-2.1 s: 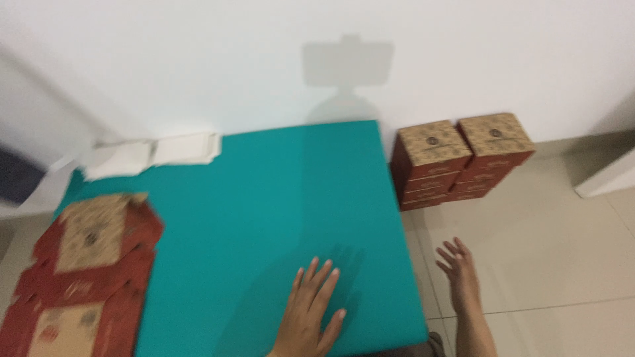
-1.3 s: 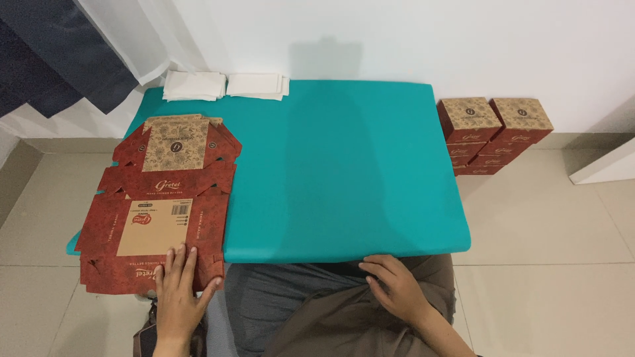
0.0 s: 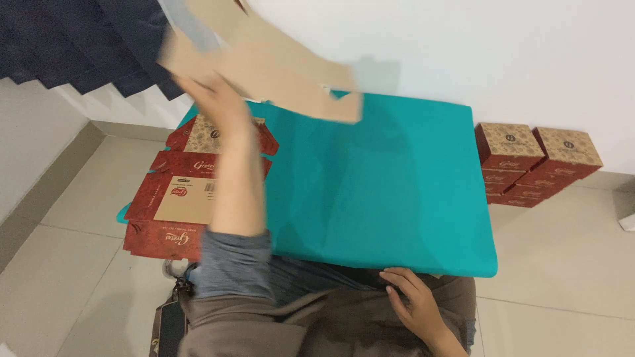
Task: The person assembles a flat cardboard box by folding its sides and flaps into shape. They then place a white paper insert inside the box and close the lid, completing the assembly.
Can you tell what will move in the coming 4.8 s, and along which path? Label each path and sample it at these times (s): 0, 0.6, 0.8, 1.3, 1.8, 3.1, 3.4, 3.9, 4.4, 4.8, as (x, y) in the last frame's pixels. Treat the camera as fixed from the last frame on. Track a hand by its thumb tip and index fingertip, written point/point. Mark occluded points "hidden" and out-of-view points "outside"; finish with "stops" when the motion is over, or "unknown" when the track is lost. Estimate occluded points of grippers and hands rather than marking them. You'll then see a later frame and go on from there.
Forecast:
red and brown cardboard box blank: (256, 58) (361, 173) (365, 177) (369, 175) (368, 171) (366, 174) (362, 170) (360, 171) (365, 172) (365, 173)
left hand: (209, 79)/(175, 73) (322, 227)/(304, 199) (325, 236)/(311, 207) (316, 220)/(291, 199) (378, 263)/(379, 230) (374, 261)/(374, 233) (328, 270)/(335, 261) (319, 251)/(319, 233) (344, 271)/(353, 239) (346, 248)/(346, 213)
right hand: (389, 287)/(380, 274) (420, 254)/(433, 232) (416, 251)/(437, 228) (423, 233)/(440, 214) (384, 271)/(386, 244) (397, 259)/(418, 232) (397, 255)/(411, 235) (403, 244)/(408, 231) (368, 265)/(383, 230) (357, 275)/(362, 239)

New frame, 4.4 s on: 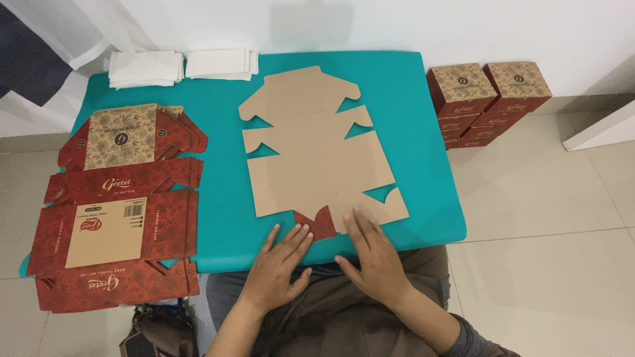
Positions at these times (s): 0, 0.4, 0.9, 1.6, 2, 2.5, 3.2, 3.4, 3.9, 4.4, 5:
red and brown cardboard box blank: (314, 153) (314, 154) (312, 154) (318, 177) (319, 174) (317, 172) (317, 171) (317, 171) (319, 179) (309, 181) (308, 181)
left hand: (311, 268)/(314, 233) (309, 242)/(301, 205) (326, 247)/(312, 201) (276, 269)/(278, 249) (274, 214)/(258, 214) (325, 263)/(323, 228) (318, 244)/(317, 216) (322, 236)/(311, 194) (338, 279)/(329, 242) (352, 274)/(341, 217) (351, 273)/(342, 222)
right hand: (336, 256)/(345, 217) (326, 269)/(323, 230) (351, 241)/(351, 203) (384, 253)/(382, 233) (374, 201)/(383, 192) (323, 256)/(322, 221) (331, 249)/(335, 212) (355, 222)/(365, 184) (402, 227)/(406, 208) (354, 263)/(347, 224) (341, 224)/(342, 179)

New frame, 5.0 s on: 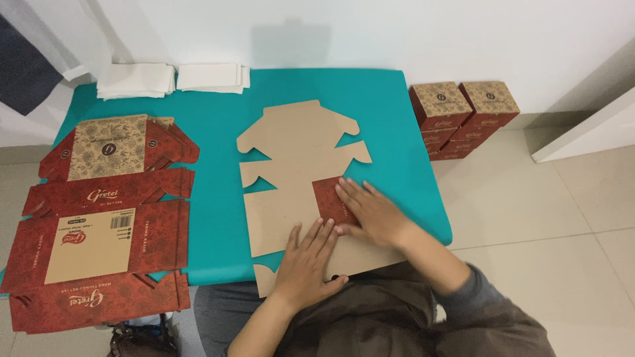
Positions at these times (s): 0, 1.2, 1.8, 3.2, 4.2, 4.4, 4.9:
red and brown cardboard box blank: (304, 188) (314, 189) (313, 186) (296, 194) (296, 176) (296, 176) (313, 177)
left hand: (347, 278)/(338, 228) (290, 267)/(285, 236) (302, 231)/(294, 196) (224, 250)/(211, 219) (325, 246)/(323, 216) (325, 247)/(325, 218) (327, 231)/(332, 183)
right hand: (337, 230)/(336, 186) (330, 268)/(335, 229) (317, 281)/(315, 237) (382, 166)/(376, 154) (363, 177)/(364, 152) (358, 164)/(358, 153) (362, 202)/(354, 177)

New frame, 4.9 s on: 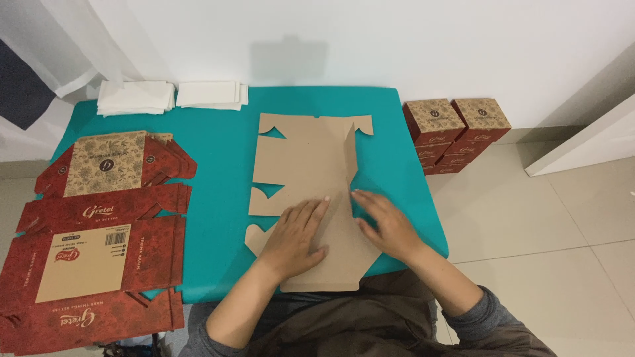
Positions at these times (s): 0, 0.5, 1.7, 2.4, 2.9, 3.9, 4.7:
red and brown cardboard box blank: (310, 193) (311, 194) (314, 189) (313, 187) (314, 188) (276, 204) (275, 207)
left hand: (324, 248)/(328, 199) (329, 253)/(333, 215) (330, 255)/(333, 221) (337, 266)/(348, 231) (317, 234)/(316, 212) (352, 266)/(349, 237) (369, 263)/(368, 223)
right hand: (358, 218)/(350, 193) (340, 230)/(340, 200) (382, 228)/(390, 199) (353, 254)/(355, 216) (357, 274)/(345, 265) (368, 212)/(365, 185) (370, 252)/(364, 216)

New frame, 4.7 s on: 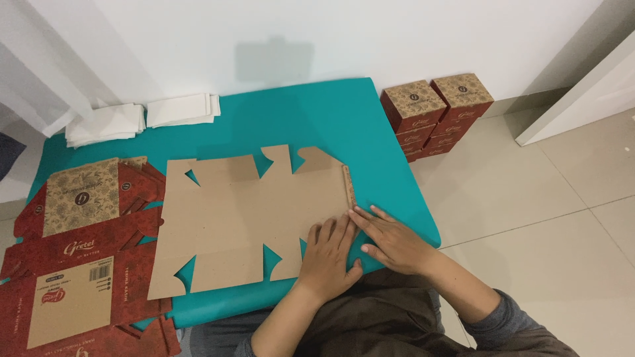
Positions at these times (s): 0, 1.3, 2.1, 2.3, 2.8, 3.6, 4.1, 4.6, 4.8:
red and brown cardboard box blank: (258, 216) (259, 215) (253, 217) (255, 216) (255, 214) (249, 204) stops
left hand: (361, 260)/(355, 219) (324, 244)/(321, 228) (316, 256)/(308, 229) (313, 264)/(302, 233) (283, 257)/(281, 239) (273, 258)/(261, 224) (275, 248)/(271, 218) (278, 242)/(269, 214) (279, 241)/(274, 218)
right hand: (360, 249)/(350, 213) (345, 266)/(341, 235) (324, 279)/(333, 225) (329, 273)/(339, 224) (321, 282)/(317, 255) (275, 275)/(273, 235) (277, 263)/(270, 219) (282, 260)/(288, 216) (278, 259)/(278, 219)

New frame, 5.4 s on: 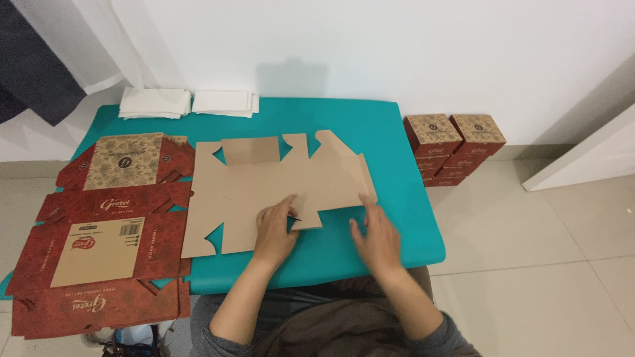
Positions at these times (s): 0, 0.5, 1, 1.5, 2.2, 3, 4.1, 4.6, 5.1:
red and brown cardboard box blank: (278, 190) (324, 205) (302, 212) (296, 212) (295, 215) (325, 200) (299, 212) (301, 212) (283, 210)
left hand: (294, 230)/(292, 198) (360, 264)/(361, 239) (310, 250)/(316, 240) (322, 251)/(318, 228) (320, 252)/(312, 218) (299, 255)/(294, 229) (276, 256)/(284, 234) (278, 254)/(284, 232) (319, 236)/(327, 213)
right hand: (354, 223)/(363, 196) (405, 218)/(401, 209) (344, 255)/(331, 237) (350, 255)/(345, 215) (341, 252)/(350, 203) (415, 194)/(417, 216) (329, 228)/(328, 193) (340, 261)/(344, 217) (341, 229)/(332, 217)

